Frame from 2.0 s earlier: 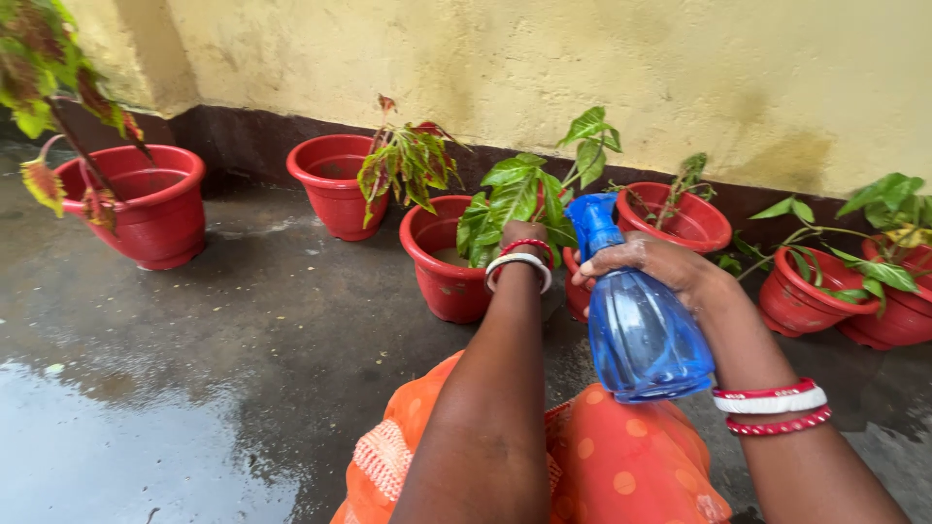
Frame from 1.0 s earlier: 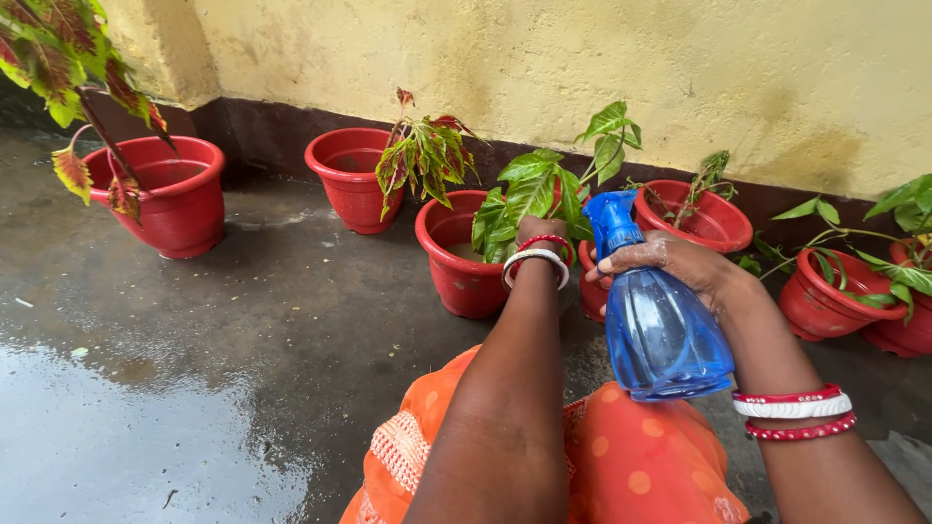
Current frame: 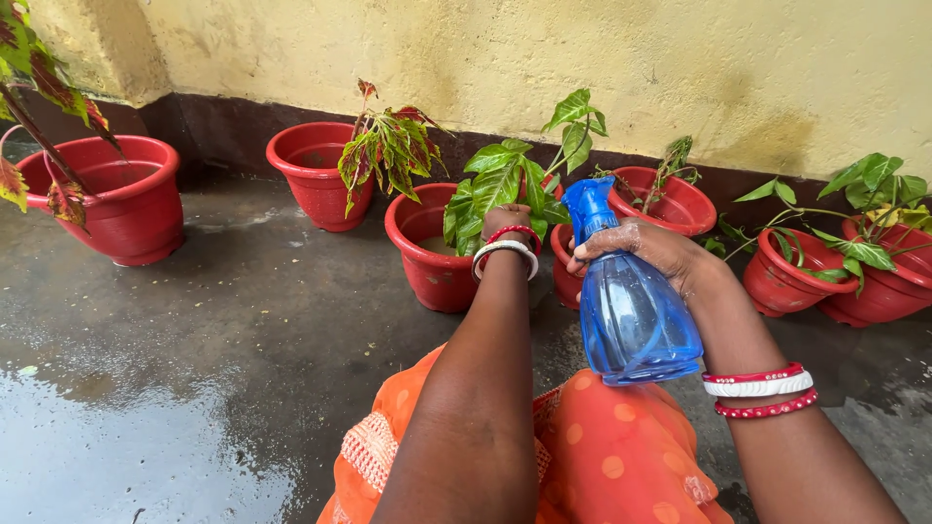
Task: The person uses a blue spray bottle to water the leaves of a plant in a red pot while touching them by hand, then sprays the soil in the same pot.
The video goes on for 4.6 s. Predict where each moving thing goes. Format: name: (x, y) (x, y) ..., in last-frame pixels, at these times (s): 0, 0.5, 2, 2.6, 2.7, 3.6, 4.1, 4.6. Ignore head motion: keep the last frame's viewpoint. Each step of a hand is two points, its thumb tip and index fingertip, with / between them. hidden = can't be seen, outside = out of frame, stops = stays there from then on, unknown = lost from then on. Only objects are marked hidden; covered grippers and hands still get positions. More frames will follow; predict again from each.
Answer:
left hand: (519, 220)/(527, 212) (515, 221)/(510, 226) stops

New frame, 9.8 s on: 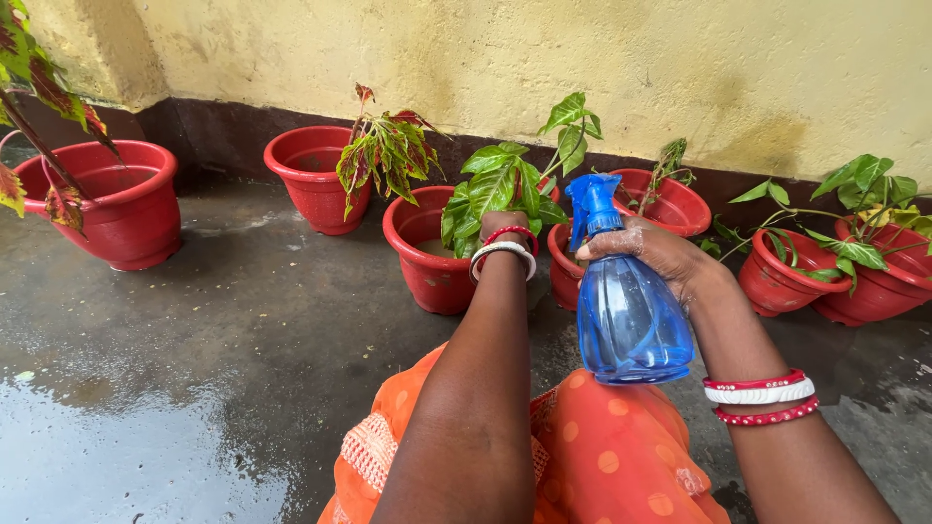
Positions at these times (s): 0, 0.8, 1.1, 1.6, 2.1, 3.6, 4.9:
right hand: (585, 250)/(582, 249) (582, 250)/(575, 248) (581, 252)/(571, 250) (581, 249)/(565, 236) (583, 249)/(567, 236) (580, 252)/(565, 244) (582, 250)/(567, 230)

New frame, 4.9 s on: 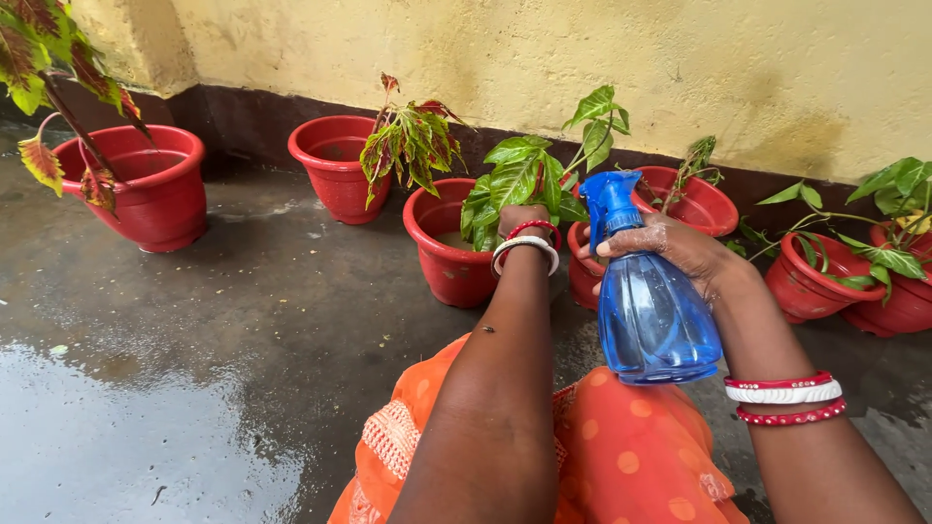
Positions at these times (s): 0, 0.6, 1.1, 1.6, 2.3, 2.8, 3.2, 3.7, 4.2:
blue spray bottle: (648, 288) (635, 289) (585, 303) (565, 314) (571, 341) (575, 349) (575, 345) (573, 342) (575, 301)
left hand: (536, 212)/(528, 218) (539, 215)/(531, 221) (534, 208)/(528, 203) (514, 231)/(514, 221) (516, 236)/(521, 234) (517, 239)/(517, 238) (519, 246)/(524, 244) (512, 250)/(517, 248) (518, 243)/(527, 225)
right hand: (607, 249)/(592, 228) (604, 249)/(595, 232) (564, 275)/(570, 231) (542, 288)/(549, 247) (550, 305)/(552, 262) (551, 320)/(552, 267) (549, 305)/(546, 282) (556, 302)/(549, 271) (548, 271)/(552, 238)

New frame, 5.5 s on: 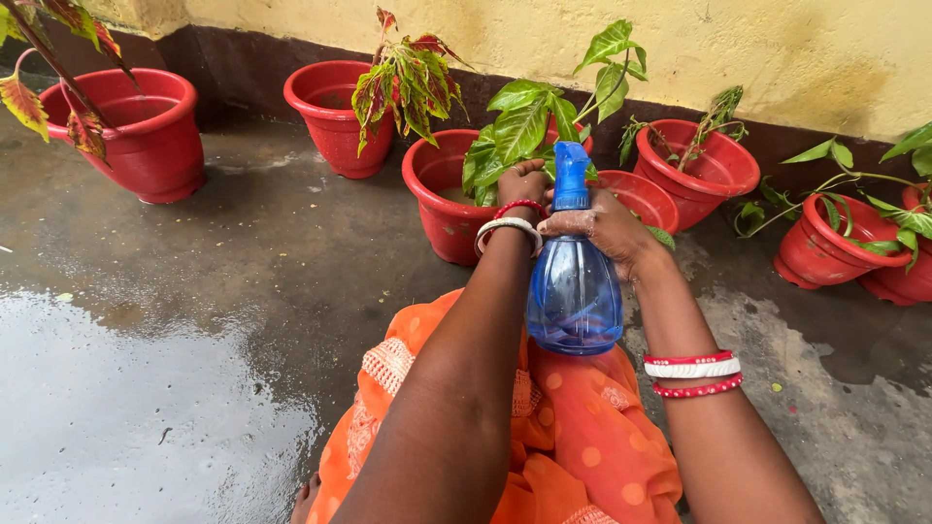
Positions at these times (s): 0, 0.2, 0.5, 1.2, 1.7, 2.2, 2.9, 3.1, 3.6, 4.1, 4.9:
blue spray bottle: (574, 262) (573, 271) (578, 275) (600, 253) (626, 253) (643, 266) (632, 294) (635, 305) (622, 318) (612, 319) (604, 322)
left hand: (543, 179)/(542, 162) (537, 179)/(545, 170) (541, 182)/(547, 175) (546, 156)/(542, 168) (553, 153)/(552, 163) (556, 177)/(556, 177) (554, 220)/(548, 201) (557, 219)/(551, 197) (561, 222)/(553, 198) (554, 218)/(547, 196) (554, 215)/(548, 194)
right hand: (548, 223)/(545, 200) (552, 229)/(549, 214) (558, 231)/(557, 212) (572, 206)/(566, 206) (588, 212)/(589, 197) (597, 234)/(603, 227) (596, 259)/(600, 230) (598, 281)/(601, 243) (583, 301)/(591, 252) (575, 303)/(589, 263) (570, 298)/(569, 255)

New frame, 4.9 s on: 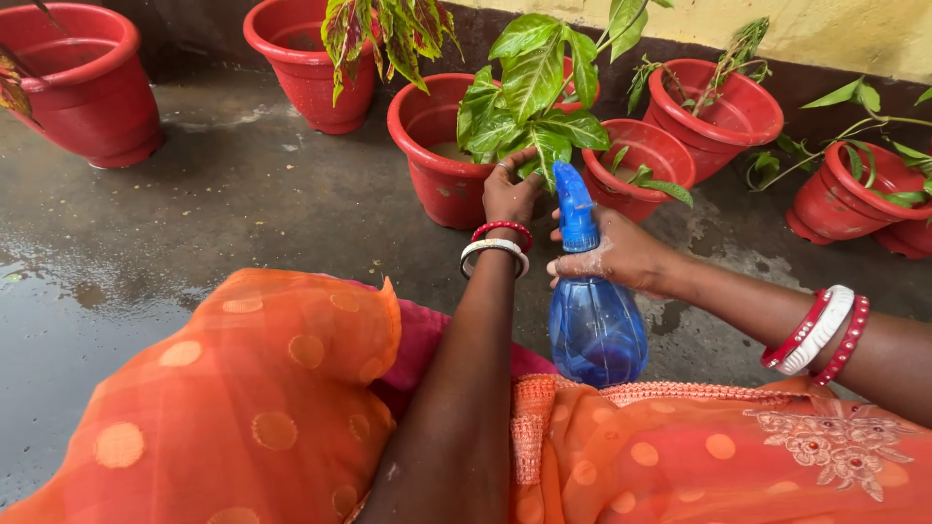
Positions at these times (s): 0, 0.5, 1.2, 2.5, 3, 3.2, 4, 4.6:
blue spray bottle: (593, 294) (590, 291) (586, 292) (579, 265) (581, 259) (558, 270) (556, 289) (553, 312)
left hand: (539, 173)/(532, 149) (541, 176)/(535, 153) (546, 167)/(540, 143) (556, 135)/(552, 125) (547, 132)/(547, 119) (538, 144)/(539, 128) (532, 167)/(534, 141) (522, 194)/(532, 167)
right hand: (555, 269)/(555, 219) (557, 268)/(557, 222) (555, 283)/(562, 230) (544, 235)/(538, 208) (539, 221)/(548, 211) (528, 226)/(527, 218) (530, 252)/(540, 221) (529, 278)/(541, 242)

